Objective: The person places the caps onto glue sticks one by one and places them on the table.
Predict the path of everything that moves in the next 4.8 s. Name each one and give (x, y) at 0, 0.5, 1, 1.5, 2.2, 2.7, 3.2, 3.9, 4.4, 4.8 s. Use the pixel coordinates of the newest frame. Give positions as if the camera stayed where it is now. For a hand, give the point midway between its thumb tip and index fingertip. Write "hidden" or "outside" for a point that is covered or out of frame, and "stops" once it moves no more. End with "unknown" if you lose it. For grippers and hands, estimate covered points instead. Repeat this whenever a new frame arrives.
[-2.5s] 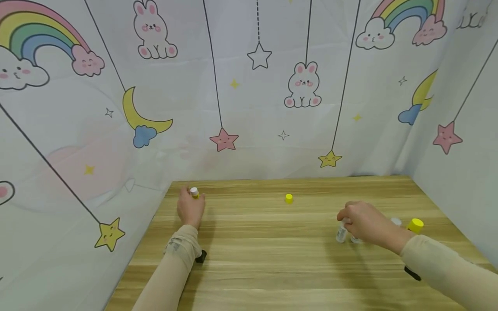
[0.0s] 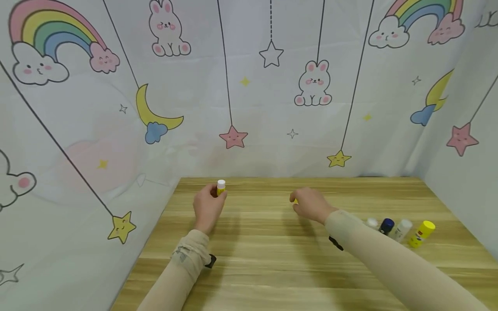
small yellow glue stick: (220, 188) (231, 189) (236, 191) (237, 191) (243, 192) (246, 194) (249, 194) (254, 195) (258, 198) (260, 199)
yellow glue stick cap: (295, 201) (294, 198) hidden hidden (287, 197) (285, 198) (288, 199) (287, 198) (283, 197) (281, 196)
left hand: (221, 189) (231, 188) (236, 189) (237, 189) (243, 191) (247, 192) (249, 193) (254, 194) (258, 196) (260, 197)
right hand: (288, 203) (288, 197) (286, 197) (290, 198) (281, 196) (279, 198) (281, 199) (281, 198) (277, 195) (275, 194)

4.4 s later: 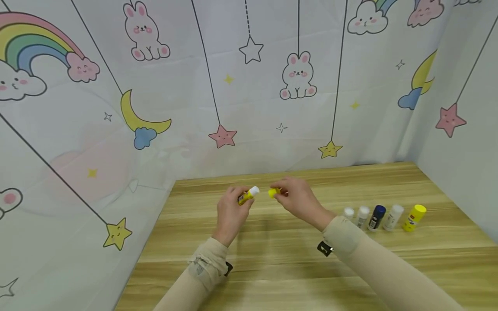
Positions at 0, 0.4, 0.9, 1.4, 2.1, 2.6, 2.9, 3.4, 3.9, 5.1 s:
small yellow glue stick: (248, 195) (250, 196) (253, 198) (255, 199) (256, 199) (257, 200) (258, 200) (260, 200) (261, 202) (282, 216)
yellow glue stick cap: (273, 193) (271, 192) (269, 192) (267, 193) (268, 194) (268, 195) (267, 195) (268, 197) (268, 198) (289, 208)
left hand: (248, 194) (251, 195) (253, 196) (255, 198) (256, 199) (257, 199) (257, 200) (259, 199) (262, 202) (265, 202)
right hand: (267, 191) (265, 190) (264, 190) (263, 191) (262, 192) (263, 193) (263, 193) (263, 195) (264, 197) (282, 206)

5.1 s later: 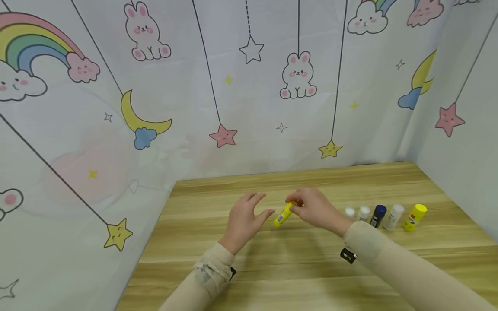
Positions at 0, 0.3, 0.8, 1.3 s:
small yellow glue stick: (282, 216) (297, 220) (311, 223) (323, 224)
yellow glue stick cap: (289, 207) (302, 209) (316, 212) (326, 213)
right hand: (282, 206) (293, 209) (306, 212) (315, 211)

